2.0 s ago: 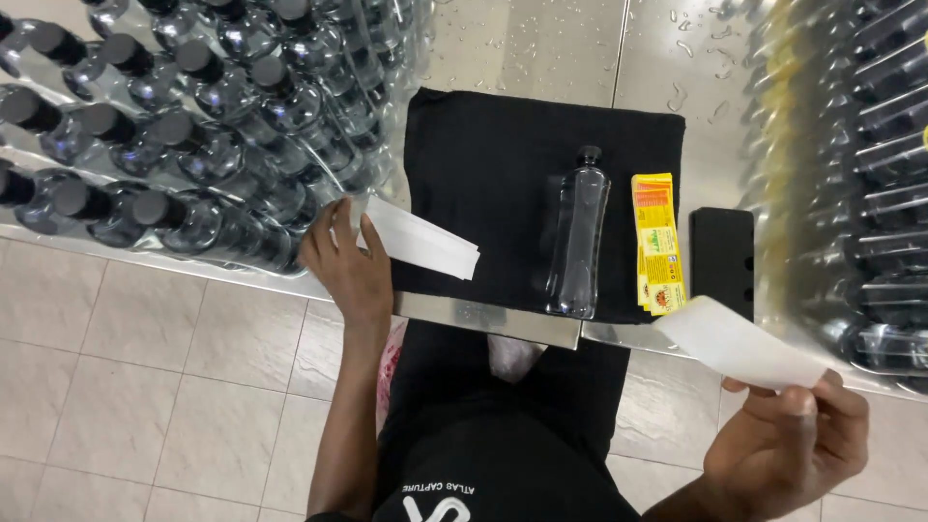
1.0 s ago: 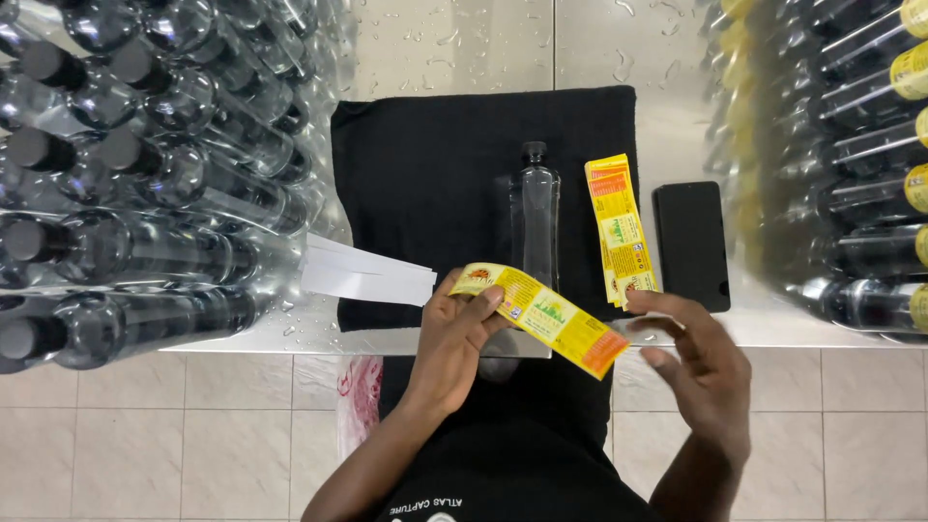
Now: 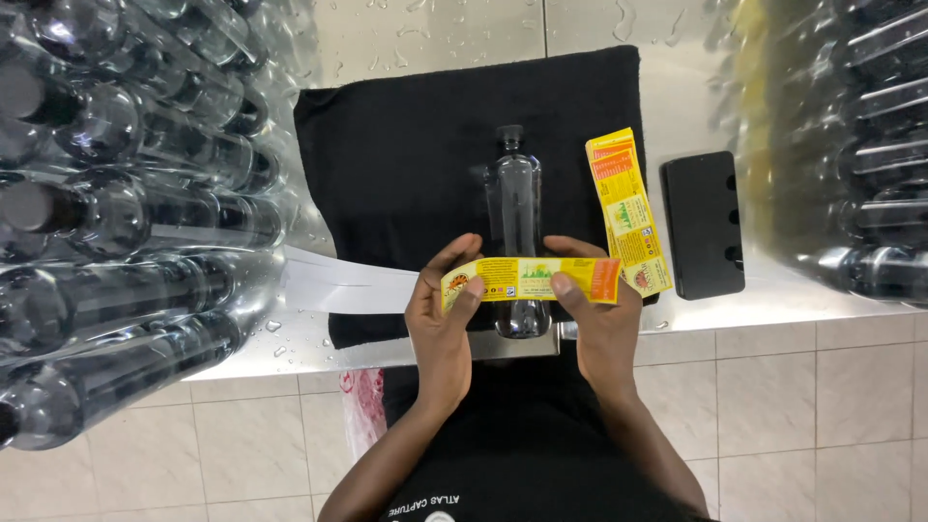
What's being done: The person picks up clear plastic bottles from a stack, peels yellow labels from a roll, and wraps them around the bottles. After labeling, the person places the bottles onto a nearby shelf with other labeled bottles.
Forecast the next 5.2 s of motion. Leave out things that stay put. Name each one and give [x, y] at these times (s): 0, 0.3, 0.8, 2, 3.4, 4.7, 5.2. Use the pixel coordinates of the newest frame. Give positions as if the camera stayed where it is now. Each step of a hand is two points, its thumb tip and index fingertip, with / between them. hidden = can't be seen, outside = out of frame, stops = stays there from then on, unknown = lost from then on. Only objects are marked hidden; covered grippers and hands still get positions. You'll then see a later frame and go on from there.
clear plastic bottle with black cap: [518, 232] [518, 232] [518, 232] [518, 232] [518, 232] [577, 261] [647, 323]
yellow bottle label: [531, 278] [534, 268] [539, 247] [538, 231] [537, 226] [578, 280] [631, 369]
left hand: [485, 282]/[461, 294] [489, 273]/[469, 280] [491, 248]/[471, 261] [495, 233]/[468, 243] [495, 233]/[470, 248] [553, 303]/[519, 295] [604, 450]/[601, 425]
right hand: [553, 277]/[557, 247] [556, 266]/[556, 237] [561, 244]/[578, 225] [564, 225]/[571, 226] [558, 221]/[563, 226] [548, 336]/[558, 263] [553, 355]/[592, 305]

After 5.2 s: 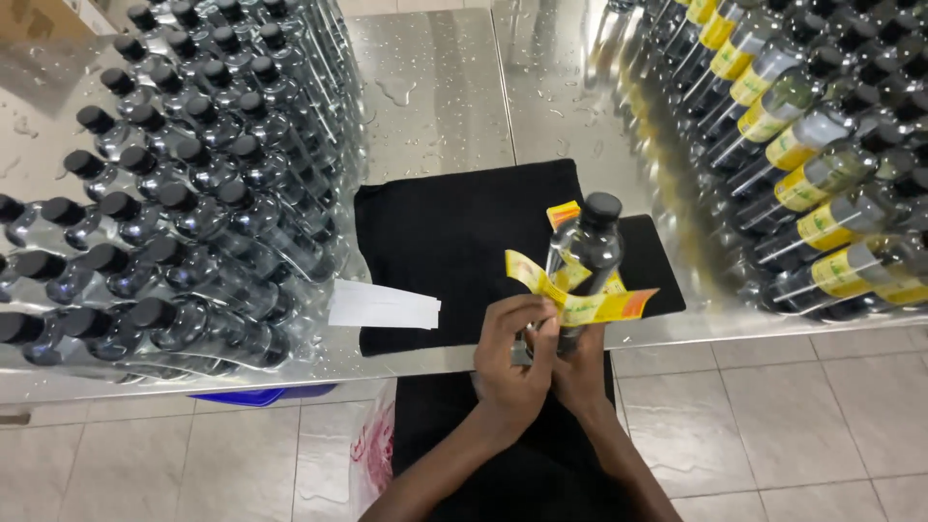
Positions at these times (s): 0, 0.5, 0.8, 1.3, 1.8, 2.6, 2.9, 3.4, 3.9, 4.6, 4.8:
clear plastic bottle with black cap: [581, 270] [548, 301] [525, 299] [519, 287] [530, 282] [552, 284] [556, 281] [568, 290] [560, 291] [569, 294] [568, 290]
yellow bottle label: [577, 304] [560, 342] [542, 340] [543, 327] [545, 297] [560, 300] [560, 296] [571, 304] [565, 304] [572, 311] [572, 308]
left hand: [552, 323]/[549, 308] [506, 299]/[534, 278] [486, 300]/[514, 276] [488, 292]/[496, 231] [551, 287]/[517, 235] [585, 299]/[562, 254] [587, 280]/[568, 242] [598, 302]/[585, 265] [574, 298]/[574, 257] [605, 314]/[575, 254] [602, 309]/[569, 252]
right hand: [532, 331]/[555, 291] [527, 335]/[575, 298] [516, 337]/[562, 294] [514, 340]/[581, 275] [563, 340]/[549, 268] [558, 351]/[583, 280] [556, 356]/[615, 274] [564, 363]/[638, 286] [597, 354]/[617, 299] [615, 309]/[615, 310] [616, 306]/[618, 308]

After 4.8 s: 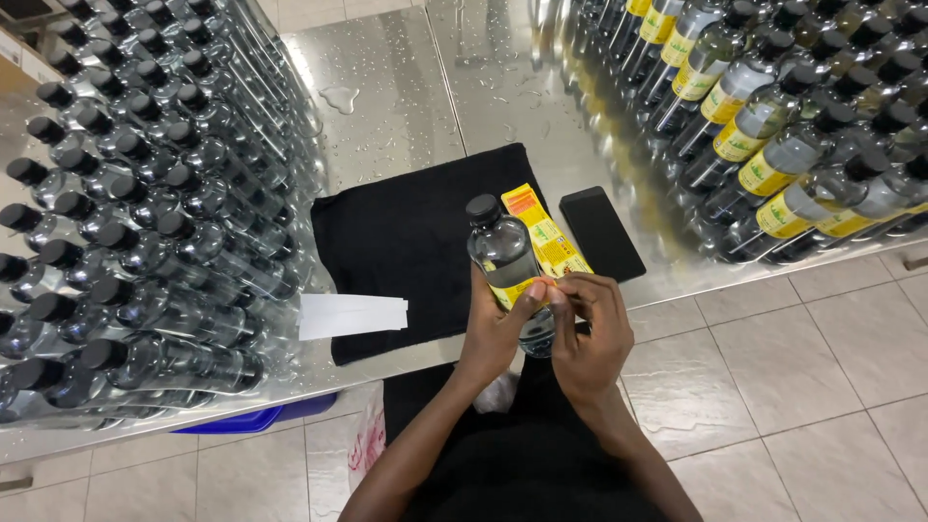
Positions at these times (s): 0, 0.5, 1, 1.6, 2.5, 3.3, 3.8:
clear plastic bottle with black cap: [512, 276] [499, 272] [507, 262] [507, 257] [494, 268] [509, 273] [559, 263]
yellow bottle label: [518, 293] [505, 288] [512, 279] [509, 270] [498, 284] [513, 284] [537, 278]
left hand: [544, 289]/[510, 238] [520, 281]/[491, 237] [524, 279]/[505, 239] [530, 273]/[506, 229] [511, 273]/[516, 255] [533, 294]/[511, 251] [575, 289]/[537, 219]
right hand: [558, 284]/[561, 286] [530, 275]/[541, 277] [540, 276]/[547, 277] [541, 268]/[549, 269] [515, 330]/[547, 264] [528, 332]/[577, 269] [536, 302]/[557, 281]

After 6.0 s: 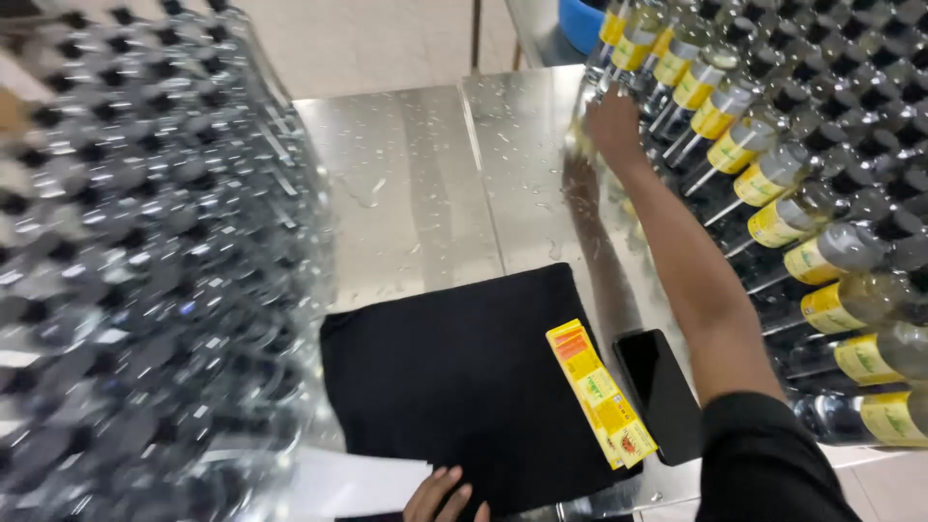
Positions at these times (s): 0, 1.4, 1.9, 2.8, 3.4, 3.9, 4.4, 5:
clear plastic bottle with black cap: [592, 99] [513, 443] [531, 447] [520, 455] [550, 434] [540, 448] [529, 442] [561, 425]
left hand: [483, 494]/[467, 488] outside [507, 466]/[486, 418] [510, 481]/[493, 423] [541, 475]/[524, 424] [518, 479]/[501, 430] [525, 482]/[514, 428] [560, 466]/[525, 405]
right hand: [609, 114]/[599, 106] [493, 408]/[517, 379] [517, 413]/[532, 378] [508, 448]/[527, 391] [527, 439]/[558, 389] [551, 431]/[557, 401] [525, 446]/[541, 392] [541, 433]/[574, 380]

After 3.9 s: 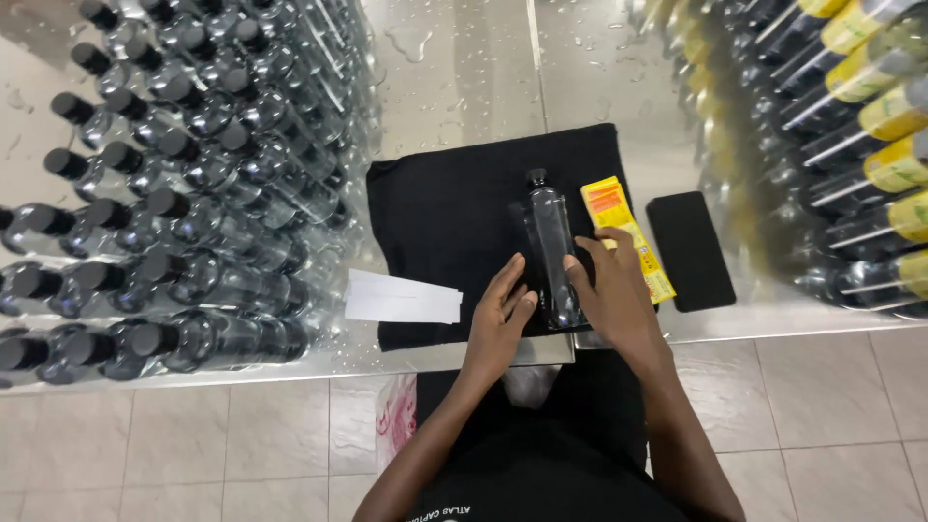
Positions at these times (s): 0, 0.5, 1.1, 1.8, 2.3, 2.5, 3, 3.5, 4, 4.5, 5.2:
clear plastic bottle with black cap: [554, 249] [545, 251] [577, 244] [535, 251] [533, 249] [544, 245] stops
yellow bottle label: hidden hidden hidden hidden hidden hidden [621, 221] [625, 256] [628, 293] [623, 319] [621, 328]
left hand: [533, 296]/[523, 259] [539, 291]/[534, 253] [572, 281]/[548, 241] [541, 285]/[518, 252] [522, 276]/[517, 245] [531, 273]/[526, 242] [528, 275]/[507, 237] [544, 291]/[529, 242] [589, 274]/[597, 262] [608, 310]/[603, 297] [599, 313]/[587, 270]
right hand: [569, 257]/[579, 238] [543, 273]/[565, 234] [560, 266]/[599, 227] [543, 292]/[550, 239] [529, 314]/[542, 254] [532, 309]/[550, 250] [615, 271]/[626, 242] [650, 284]/[645, 273] [619, 304]/[639, 280] [620, 307]/[623, 292] [686, 342]/[684, 310]

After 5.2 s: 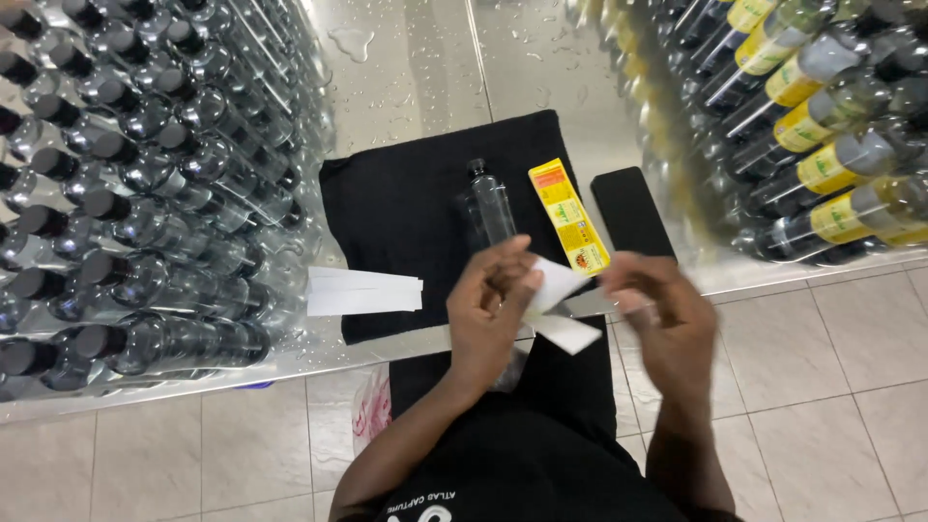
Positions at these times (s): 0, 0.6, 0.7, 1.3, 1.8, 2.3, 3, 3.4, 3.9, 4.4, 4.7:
yellow bottle label: [558, 290] [574, 283] [580, 288] [537, 276] [490, 248] [506, 261] [504, 244] [499, 221] stops
white label backing strip: [563, 329] [557, 315] [539, 317] [397, 268] [368, 269] stops
left hand: [536, 277]/[523, 240] [572, 365]/[563, 284] [547, 333]/[556, 287] [328, 254]/[349, 260] [439, 255]/[473, 245] [470, 257]/[470, 252] [476, 251]/[465, 241] [473, 225]/[455, 205] [472, 227]/[459, 213] stops
right hand: [616, 294]/[614, 267] [567, 316]/[566, 309] [554, 319]/[552, 308] [607, 297]/[606, 282] [526, 301]/[509, 304] [593, 269]/[569, 244] [513, 229]/[528, 228] [509, 214]/[519, 205] stops

